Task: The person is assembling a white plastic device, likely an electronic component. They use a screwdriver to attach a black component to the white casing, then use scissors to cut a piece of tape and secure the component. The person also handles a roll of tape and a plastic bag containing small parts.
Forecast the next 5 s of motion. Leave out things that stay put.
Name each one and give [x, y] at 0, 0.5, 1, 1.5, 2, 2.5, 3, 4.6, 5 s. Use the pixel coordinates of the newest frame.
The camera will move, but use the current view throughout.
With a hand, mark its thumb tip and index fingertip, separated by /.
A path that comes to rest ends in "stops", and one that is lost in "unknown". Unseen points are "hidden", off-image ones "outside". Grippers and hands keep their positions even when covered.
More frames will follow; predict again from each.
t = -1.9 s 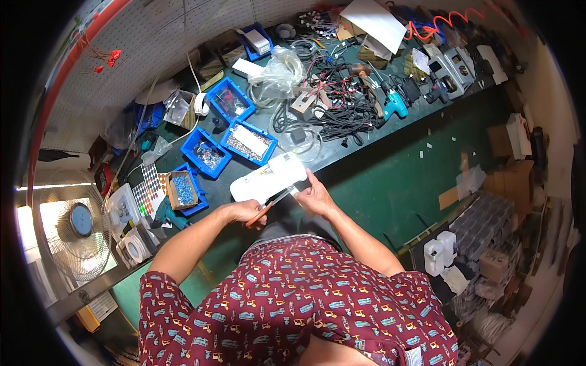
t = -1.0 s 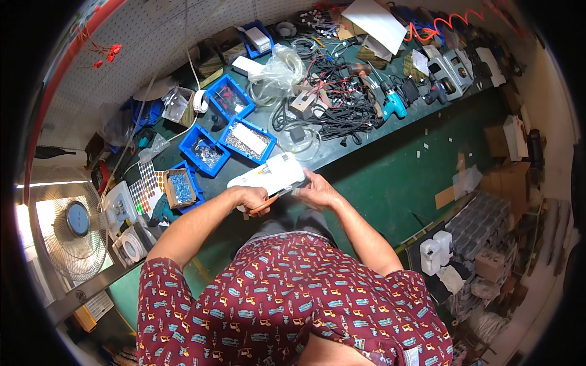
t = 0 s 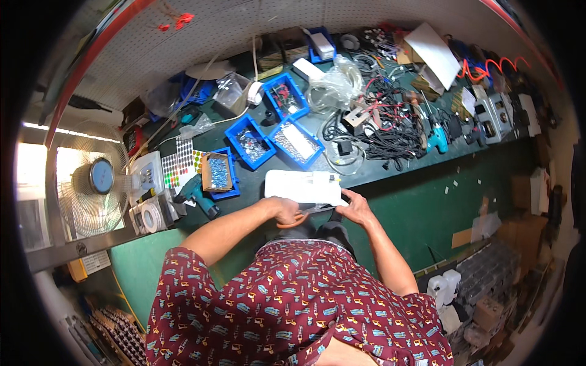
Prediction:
white plastic jug with fitted component: [303, 187] [301, 188] [302, 186] [303, 186] [302, 188] [301, 188] [300, 186] [430, 280] [443, 300]
orange-handled scissors: [301, 215] [244, 229] [245, 195] stops
white tape roll: hidden hidden hidden [378, 169] [377, 134] stops
left hand: [301, 223]/[289, 221] [250, 242]/[242, 243] [312, 203]/[306, 167] [314, 204]/[314, 164] [314, 203]/[314, 167] [315, 203]/[314, 168] [312, 203]/[324, 176] [439, 285]/[447, 259] [446, 304]/[456, 282]
right hand: [336, 209]/[341, 190] [334, 206]/[339, 191] [332, 206]/[340, 194] [374, 171]/[382, 157] [332, 181]/[329, 173] [331, 180]/[329, 176] [326, 177]/[326, 171] [419, 293]/[415, 291] [376, 329]/[373, 326]

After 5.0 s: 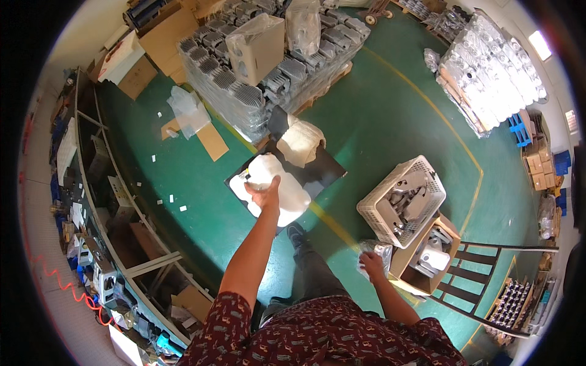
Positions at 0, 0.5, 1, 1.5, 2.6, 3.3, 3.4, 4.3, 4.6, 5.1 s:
white plastic jug with fitted component: [277, 188] [285, 169] [281, 156] [281, 156] [281, 156] [281, 156] [281, 156] hidden hidden hidden
plain white plastic jug: [435, 259] [435, 259] [435, 259] [435, 259] [435, 259] [435, 259] [435, 259] [437, 255] [448, 267] [406, 349]
left hand: [279, 177]/[244, 182] [284, 163]/[257, 166] [264, 269]/[257, 263] [298, 362]/[295, 362] [337, 278]/[339, 271] [364, 245]/[362, 240] [369, 246]/[366, 243] [425, 249]/[421, 238] [445, 258]/[442, 254] [409, 344]/[397, 346]
right hand: [362, 255]/[360, 254] [356, 260]/[355, 260] [340, 235]/[343, 238] [268, 262]/[268, 256] [259, 359]/[258, 355] [330, 351]/[328, 348] [341, 348]/[339, 346] [316, 364]/[316, 364] [354, 347]/[350, 347] [386, 358]/[387, 342]

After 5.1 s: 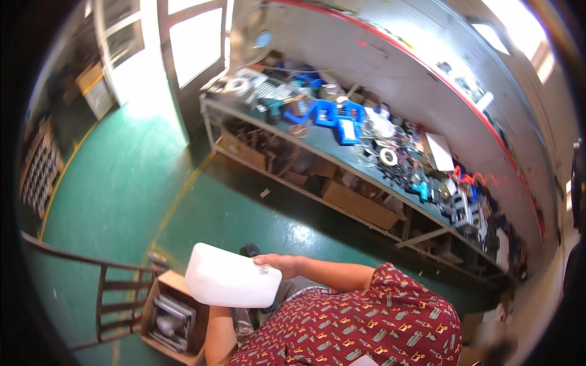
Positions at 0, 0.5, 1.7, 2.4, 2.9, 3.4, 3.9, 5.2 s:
plain white plastic jug: [233, 277] [326, 192] [342, 134] [334, 131] [328, 135] [334, 132] stops
left hand: [213, 265]/[220, 253] [272, 195]/[286, 193] [324, 150]/[333, 142] [326, 152]/[318, 156] [320, 143]/[311, 156] [325, 146]/[319, 159] [326, 152]/[324, 154] [336, 146]/[333, 145]
right hand: [254, 260]/[244, 268] [332, 212]/[334, 202] [345, 155]/[353, 157] [341, 156]/[343, 160] [332, 157]/[336, 159] [347, 155]/[347, 154] [369, 158]/[371, 157] [371, 154]/[377, 152]

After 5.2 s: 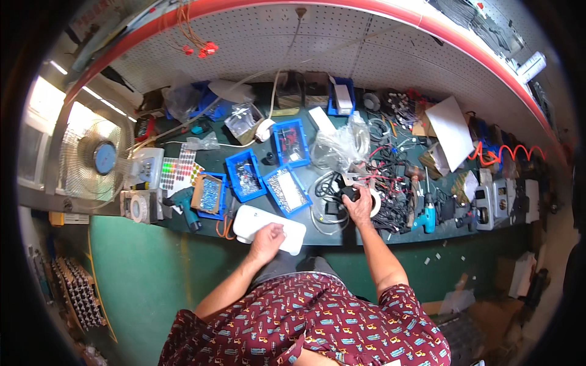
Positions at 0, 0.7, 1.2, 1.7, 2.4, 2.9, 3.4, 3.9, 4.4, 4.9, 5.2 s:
black ribbed block: [350, 193] [337, 230] [335, 228] [353, 233] hidden hidden hidden hidden hidden hidden hidden
small white cardboard box: [321, 121] [321, 121] [321, 121] [318, 124] [331, 126] [323, 199] [306, 226] [310, 226] [317, 228] stops
left hand: [284, 234]/[282, 228] [294, 206]/[293, 190] [320, 208]/[321, 190] [327, 125]/[299, 108] [316, 122]/[333, 119] [305, 171]/[335, 176] [306, 215]/[311, 206] [305, 236]/[310, 195] [305, 232]/[313, 202] [303, 211]/[318, 222] [302, 212]/[322, 219]
right hand: [345, 196]/[355, 186] [335, 222]/[338, 218] [338, 223]/[336, 219] [356, 223]/[350, 222] [369, 153]/[367, 140] [336, 197]/[336, 181] [318, 231]/[319, 219] [313, 231]/[322, 225] [324, 227]/[329, 221] [329, 233]/[322, 225] [335, 224]/[337, 213]

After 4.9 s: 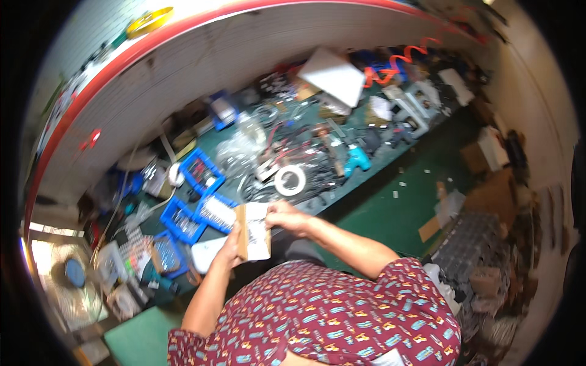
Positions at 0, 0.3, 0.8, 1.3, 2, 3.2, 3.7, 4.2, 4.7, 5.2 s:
black ribbed block: hidden hidden hidden hidden [282, 225] [273, 208] hidden hidden hidden hidden
small white cardboard box: [254, 231] [247, 229] [231, 217] [241, 218] [238, 337] stops
clear bubble wrap bag: hidden hidden [243, 210] [261, 222] [262, 213] [241, 212] [238, 207] [268, 181] [289, 191] [277, 185]
left hand: [235, 220]/[257, 222] [233, 221]/[255, 217] [222, 215]/[237, 208] [243, 218]/[232, 203] [223, 295]/[213, 280] [239, 212]/[249, 204] [236, 207]/[241, 201] [253, 193]/[260, 189] [287, 194]/[294, 202] [260, 183]/[276, 192]
right hand: [265, 224]/[257, 221] [261, 213]/[258, 203] [256, 236]/[246, 225] [259, 233]/[248, 220] [272, 206]/[268, 214] [262, 192]/[257, 182] [254, 217]/[252, 215] [274, 176]/[267, 170] [277, 199]/[275, 202] [295, 160]/[289, 159]

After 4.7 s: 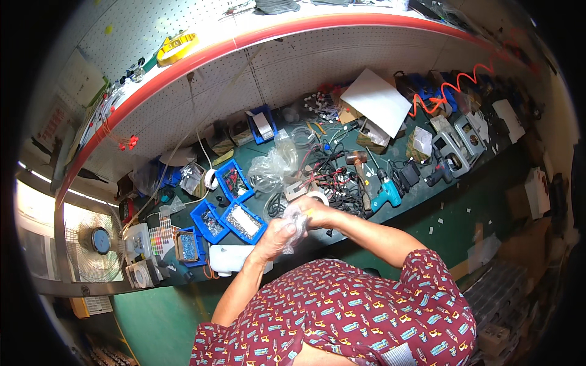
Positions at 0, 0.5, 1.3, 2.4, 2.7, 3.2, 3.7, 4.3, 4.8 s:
black ribbed block: hidden hidden hidden [292, 217] [288, 205] [277, 212] [289, 218] [293, 229] [275, 214]
clear bubble wrap bag: [293, 224] [284, 217] [255, 327] hidden hidden hidden hidden hidden hidden
metal cylinder with yellow tips: hidden [302, 197] [285, 230] [257, 234] [261, 229] [264, 225] [278, 230] [286, 239] [265, 213]
left hand: [292, 226]/[305, 231] [276, 207]/[292, 217] [258, 275]/[252, 268] [246, 232]/[245, 232] [255, 234]/[250, 232] [265, 229]/[261, 229] [282, 244]/[267, 238] [295, 247]/[276, 240] [278, 232]/[260, 217]
right hand: [292, 223]/[290, 225] [313, 192]/[309, 189] [291, 207]/[294, 211] [293, 201]/[281, 208] [294, 199]/[288, 196] [277, 214]/[276, 200] [286, 197]/[277, 213] [291, 206]/[279, 222] [281, 217]/[274, 200]

